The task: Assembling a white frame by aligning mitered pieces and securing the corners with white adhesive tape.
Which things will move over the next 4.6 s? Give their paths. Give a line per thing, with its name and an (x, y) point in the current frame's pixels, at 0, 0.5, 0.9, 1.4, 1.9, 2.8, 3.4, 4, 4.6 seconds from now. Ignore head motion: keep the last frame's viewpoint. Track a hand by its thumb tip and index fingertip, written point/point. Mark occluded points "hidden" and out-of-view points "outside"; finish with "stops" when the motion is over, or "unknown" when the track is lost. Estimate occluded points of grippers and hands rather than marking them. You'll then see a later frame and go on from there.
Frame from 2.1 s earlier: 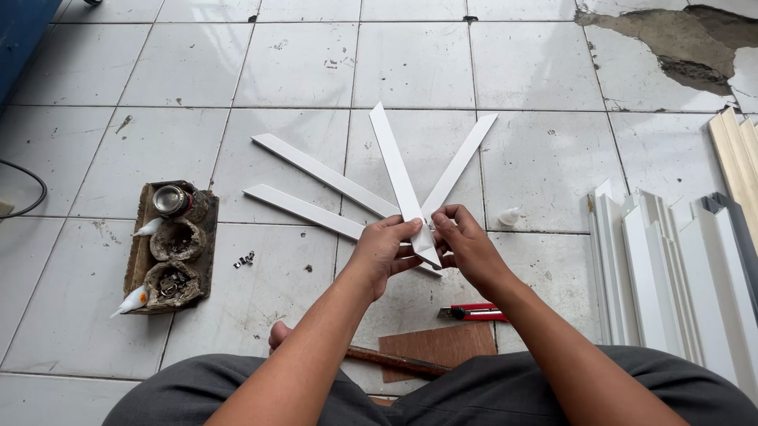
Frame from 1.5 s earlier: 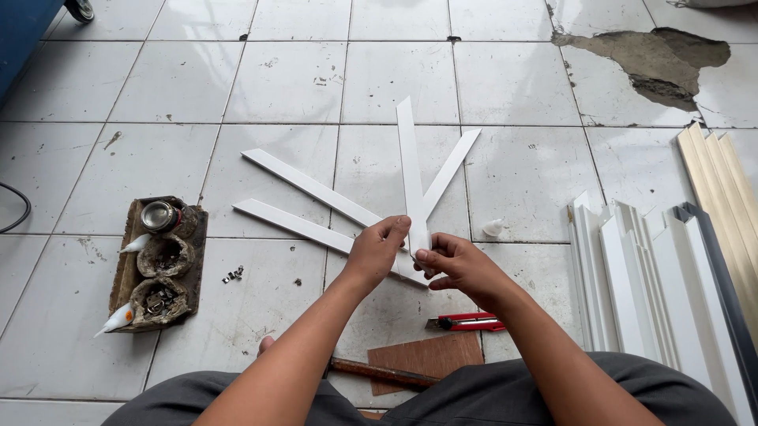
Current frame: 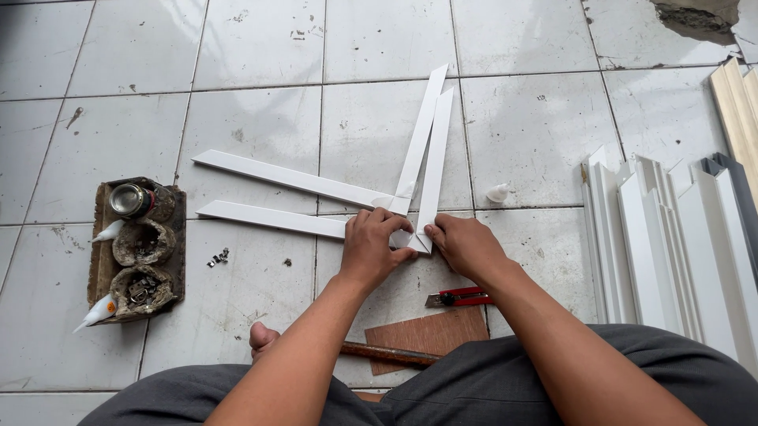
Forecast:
left hand: (411, 251)/(409, 232) (413, 251)/(412, 232) (413, 257)/(407, 238) (400, 230)/(402, 229) (410, 252)/(404, 230) (417, 255)/(412, 235) (421, 256)/(413, 236) (419, 254)/(411, 236) (420, 255)/(430, 218)

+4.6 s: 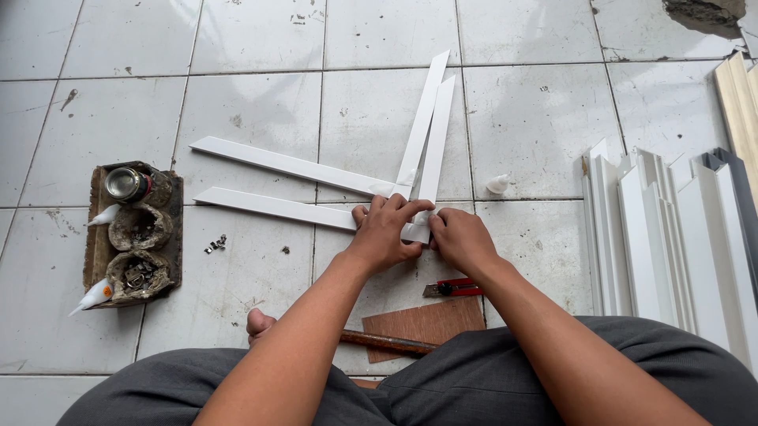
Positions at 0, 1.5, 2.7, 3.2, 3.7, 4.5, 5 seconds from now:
red utility knife: (458, 288) (481, 242) (465, 239) (464, 242) (467, 228) (452, 222) (450, 222)
left hand: (419, 244)/(429, 208) (417, 244)/(434, 228) (419, 245)/(434, 231) (419, 245)/(432, 232) (417, 240)/(431, 229) (422, 239)/(414, 219) (423, 242)/(416, 222)
right hand: (433, 215)/(433, 236) (482, 252)/(479, 244) (461, 244)/(452, 238) (460, 253)/(450, 240) (453, 251)/(459, 246) (430, 232)/(431, 239) (430, 233)/(431, 239)

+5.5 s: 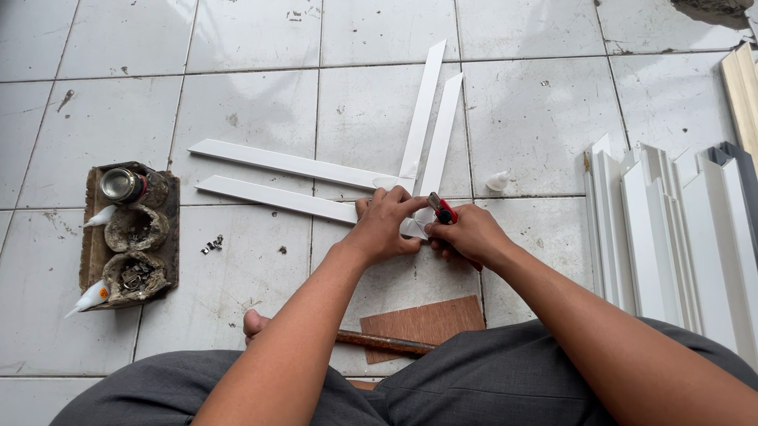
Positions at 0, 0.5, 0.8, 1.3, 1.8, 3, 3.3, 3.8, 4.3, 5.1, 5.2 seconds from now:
red utility knife: (450, 219) (448, 224) (452, 242) (469, 246) (466, 247) (448, 238) (445, 238) (445, 238) (444, 238) (483, 256) (497, 263)
left hand: (417, 242)/(430, 204) (419, 243)/(433, 223) (418, 241)/(433, 228) (418, 242)/(433, 229) (418, 243)/(432, 230) (417, 243)/(433, 231) (416, 243)/(432, 231) (416, 242)/(432, 230) (416, 242)/(431, 231) (412, 238)/(427, 225) (412, 237)/(427, 224)
right hand: (427, 230)/(429, 237) (438, 241)/(446, 248) (455, 253)/(465, 244) (479, 259)/(463, 251) (466, 263)/(463, 253) (450, 251)/(453, 237) (451, 248)/(453, 237) (450, 250)/(454, 237) (451, 246)/(454, 234) (487, 271)/(481, 246) (481, 268)/(483, 243)

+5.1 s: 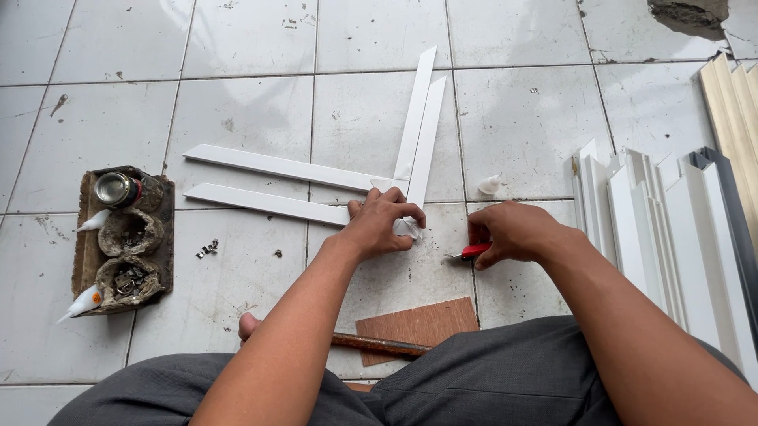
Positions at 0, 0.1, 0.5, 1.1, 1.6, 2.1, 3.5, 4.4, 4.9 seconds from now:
red utility knife: (476, 251) (487, 259) (509, 248) stops
small white glue bottle: (489, 186) (489, 186) (489, 186) (435, 251) (433, 255) (430, 254) (430, 253) (495, 181) (493, 185)
right hand: (481, 271)/(474, 247) (475, 268)/(477, 244) (510, 201)/(526, 169) (434, 261)/(445, 267) (436, 271)/(446, 263) (429, 268)/(442, 260) (428, 265)/(441, 259) (489, 192)/(500, 176) (483, 200)/(496, 175)

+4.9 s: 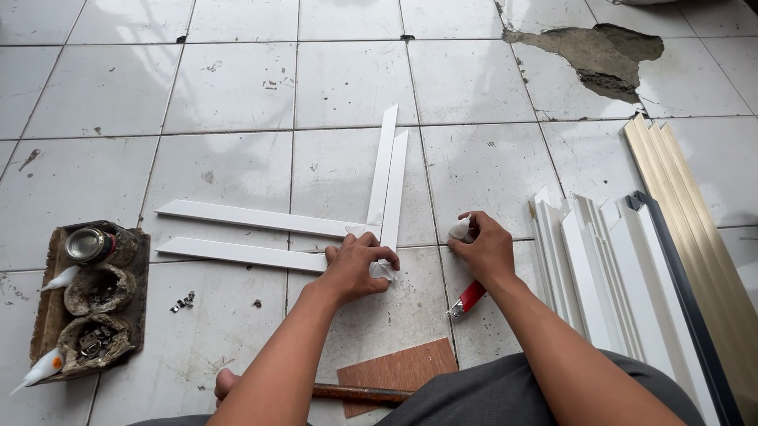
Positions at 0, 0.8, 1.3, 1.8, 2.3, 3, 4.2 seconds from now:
left hand: (383, 281)/(397, 269) (386, 282)/(395, 266) (383, 285)/(393, 251) (409, 356)/(399, 346) (393, 379)/(366, 329) (386, 367)/(390, 367) (366, 279)/(366, 257)
right hand: (452, 244)/(463, 220) (393, 283)/(402, 280) (410, 304)/(417, 305) (423, 355)/(433, 348) (411, 363)/(424, 353) (409, 379)/(415, 365) (403, 304)/(404, 292)

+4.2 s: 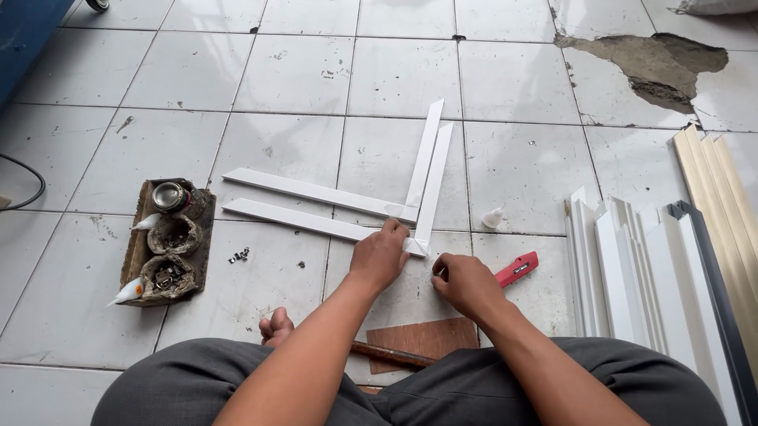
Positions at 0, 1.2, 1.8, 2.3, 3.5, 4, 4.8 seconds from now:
short white mitered frame strip: (434, 185) (449, 214) (450, 218) (448, 218) (509, 191) (547, 198) (563, 269)
long white mitered frame strip: (322, 224) (326, 241) (325, 243) (324, 244) (313, 154) (333, 111) (331, 100)
left hand: (402, 255)/(404, 235) (407, 278)/(410, 257) (406, 283)/(410, 262) (406, 280)/(410, 260) (401, 247)/(369, 219) (410, 231)/(385, 193) (426, 261)/(411, 189)
right hand: (436, 280)/(437, 271) (439, 257)/(438, 276) (434, 268)/(440, 266) (425, 273)/(444, 249) (432, 238)/(433, 246) (445, 232)/(443, 246) (427, 242)/(430, 249)

